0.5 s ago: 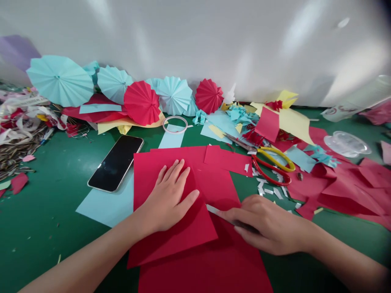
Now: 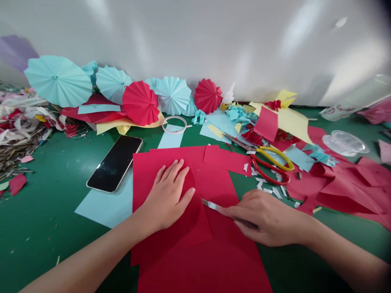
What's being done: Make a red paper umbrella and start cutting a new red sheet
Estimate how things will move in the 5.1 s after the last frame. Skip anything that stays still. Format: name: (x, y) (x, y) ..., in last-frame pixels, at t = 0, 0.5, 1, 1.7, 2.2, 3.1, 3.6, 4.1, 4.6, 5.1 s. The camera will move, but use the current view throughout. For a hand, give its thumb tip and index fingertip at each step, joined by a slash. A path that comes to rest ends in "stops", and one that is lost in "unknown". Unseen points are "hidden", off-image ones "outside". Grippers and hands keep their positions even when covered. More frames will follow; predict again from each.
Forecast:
silver craft knife: (218, 208) (214, 196) (213, 195) (210, 189) (208, 184) (205, 176) (203, 170) (201, 163) (197, 157) (201, 145)
right hand: (236, 218)/(214, 210) (227, 205)/(207, 195) (225, 204)/(207, 194) (223, 199)/(207, 189) (221, 192)/(206, 184) (216, 184)/(204, 177) (214, 179)/(204, 172) (210, 171)/(202, 165) (206, 162)/(198, 156) (209, 153)/(203, 142)

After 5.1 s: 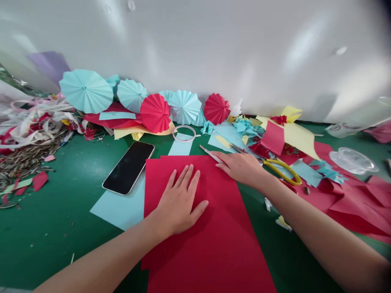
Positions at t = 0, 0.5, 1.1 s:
folded red paper sheet: (177, 211) (177, 213) (172, 223)
left hand: (207, 200)/(201, 172) (210, 202)/(208, 175) (183, 171)/(182, 154)
right hand: (218, 163)/(212, 152) (205, 179)/(208, 168) (207, 191)/(206, 173)

